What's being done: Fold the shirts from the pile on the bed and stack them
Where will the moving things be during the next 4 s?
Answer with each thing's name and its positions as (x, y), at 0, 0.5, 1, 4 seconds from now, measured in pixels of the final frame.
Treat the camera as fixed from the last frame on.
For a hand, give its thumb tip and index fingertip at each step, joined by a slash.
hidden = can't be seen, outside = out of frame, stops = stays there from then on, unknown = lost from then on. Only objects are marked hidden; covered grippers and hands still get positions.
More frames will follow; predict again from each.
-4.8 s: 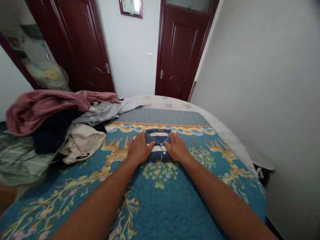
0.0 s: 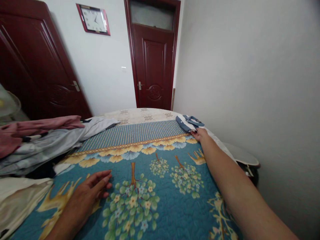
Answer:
pink short-sleeved shirt: (33, 128) (33, 128) (33, 128) (118, 163)

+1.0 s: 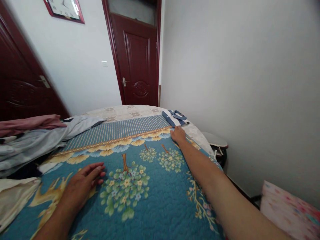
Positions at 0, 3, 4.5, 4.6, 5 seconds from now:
pink short-sleeved shirt: (27, 125) (110, 156) (117, 181) (118, 184) (118, 169)
left hand: (106, 167)/(104, 164) (102, 171)/(102, 169) (112, 197)/(123, 181) (115, 203)/(125, 190) (85, 180)/(91, 169)
right hand: (173, 131)/(176, 127) (134, 167)/(130, 162) (131, 176)/(123, 161) (129, 178)/(121, 172) (154, 147)/(153, 142)

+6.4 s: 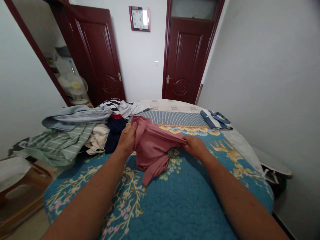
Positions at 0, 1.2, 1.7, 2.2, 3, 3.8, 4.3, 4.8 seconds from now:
pink short-sleeved shirt: (153, 145) (161, 144) (161, 146) (157, 142) (162, 146) (159, 146) stops
left hand: (136, 122)/(141, 122) (138, 136)/(141, 132) (137, 134)/(137, 128) (120, 123)/(121, 119) unknown

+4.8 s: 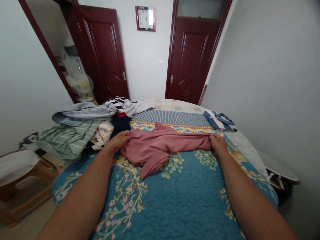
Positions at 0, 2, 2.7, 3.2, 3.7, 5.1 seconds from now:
pink short-sleeved shirt: (160, 145) hidden (173, 130) stops

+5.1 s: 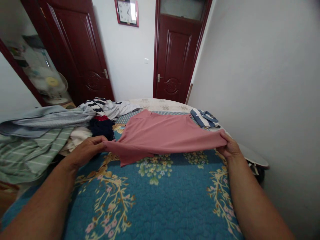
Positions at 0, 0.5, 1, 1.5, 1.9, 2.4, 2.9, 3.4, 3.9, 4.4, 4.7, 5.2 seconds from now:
pink short-sleeved shirt: (161, 135) (161, 136) (160, 139) (160, 137) (161, 137) (165, 141) (167, 142) (165, 142) (166, 142) (165, 143) stops
right hand: (218, 133)/(218, 133) (212, 135)/(216, 137) (211, 140)/(209, 141) (219, 159)/(222, 162) (221, 158)/(223, 165) (220, 155)/(224, 164) (219, 154)/(223, 162) (218, 153)/(222, 160) (219, 155)/(220, 158) (220, 151)/(220, 151) stops

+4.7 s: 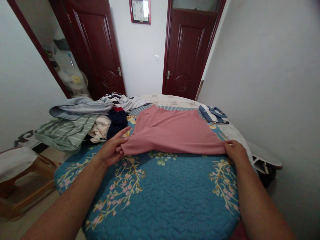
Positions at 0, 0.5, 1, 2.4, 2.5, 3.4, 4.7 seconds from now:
left hand: (132, 140)/(132, 130) (141, 145)/(136, 130) (144, 160)/(141, 144) (137, 136)/(135, 137) (137, 135)/(134, 135) (130, 135)/(127, 137) (135, 138)/(129, 142)
right hand: (226, 144)/(226, 144) (227, 143)/(226, 143) (225, 145)/(224, 146) (169, 169)/(167, 167) (161, 170)/(158, 167) (162, 176)/(165, 176) (176, 146)/(177, 140)

